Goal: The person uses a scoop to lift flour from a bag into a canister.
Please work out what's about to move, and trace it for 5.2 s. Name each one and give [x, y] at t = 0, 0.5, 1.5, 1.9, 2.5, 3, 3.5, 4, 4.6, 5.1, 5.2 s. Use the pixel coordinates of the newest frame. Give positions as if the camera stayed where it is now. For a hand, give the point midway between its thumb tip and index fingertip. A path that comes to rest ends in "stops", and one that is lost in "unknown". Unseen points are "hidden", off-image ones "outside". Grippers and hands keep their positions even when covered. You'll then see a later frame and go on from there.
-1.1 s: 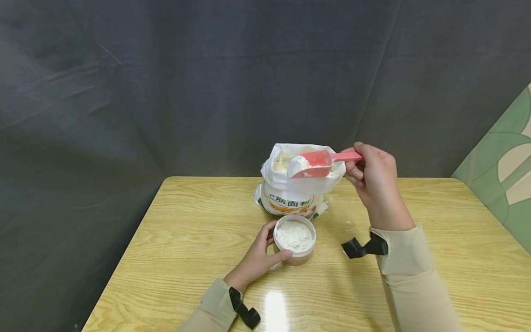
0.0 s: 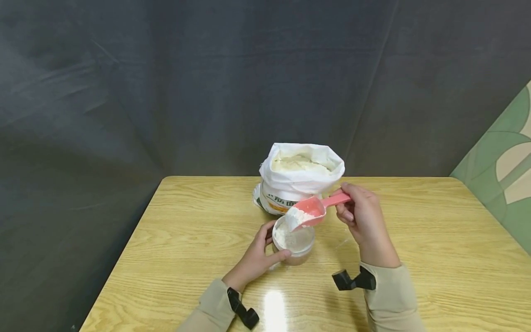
pink plastic scoop: [316, 208] [313, 215] [307, 219] [305, 219] [307, 221] [299, 221] [311, 219] [313, 218] [316, 212] [321, 206] [323, 203]
right hand: [346, 190] [337, 194] [320, 204] [316, 207] [321, 210] [312, 208] [327, 208] [328, 204] [340, 196] [354, 188] [356, 185]

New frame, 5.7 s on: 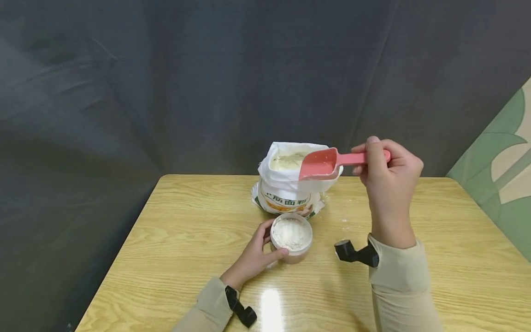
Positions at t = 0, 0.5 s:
pink plastic scoop: [331, 161] [320, 146]
right hand: [369, 145] [345, 129]

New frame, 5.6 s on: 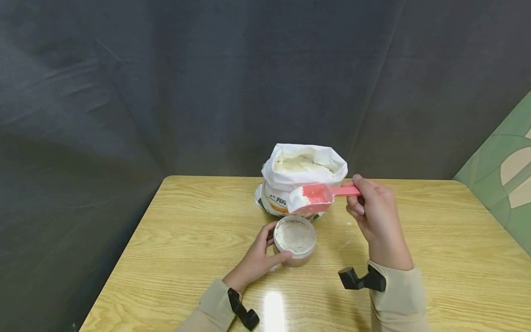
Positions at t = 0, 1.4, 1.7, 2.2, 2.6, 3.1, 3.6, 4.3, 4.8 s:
pink plastic scoop: [324, 196] [314, 221] [311, 221] [311, 220] [313, 219] [317, 220] [317, 218] [320, 215] [330, 205]
right hand: [355, 181] [333, 200] [325, 206] [325, 207] [326, 208] [330, 209] [332, 207] [337, 200] [364, 186]

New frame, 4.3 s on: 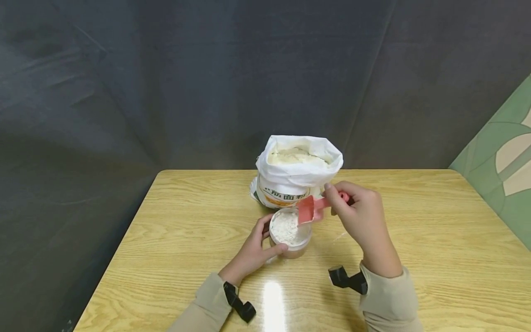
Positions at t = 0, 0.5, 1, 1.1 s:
pink plastic scoop: [315, 207] [325, 198] [341, 146] [337, 139]
right hand: [332, 193] [359, 178] [379, 122] [373, 114]

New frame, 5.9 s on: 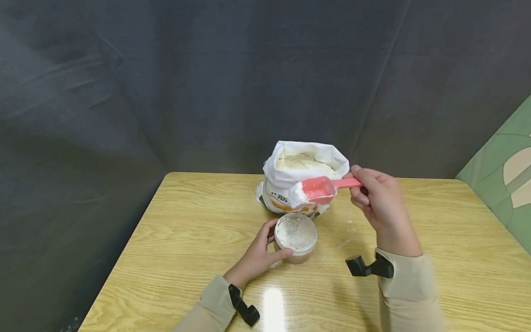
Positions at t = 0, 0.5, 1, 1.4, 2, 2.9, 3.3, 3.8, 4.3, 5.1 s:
pink plastic scoop: [326, 188] [321, 206] [318, 214] [317, 215] [315, 219] [312, 221] [314, 220] [328, 213] [347, 205] [355, 205]
right hand: [356, 175] [348, 188] [339, 194] [338, 194] [328, 207] [325, 212] [331, 208] [352, 195] [378, 187] [387, 197]

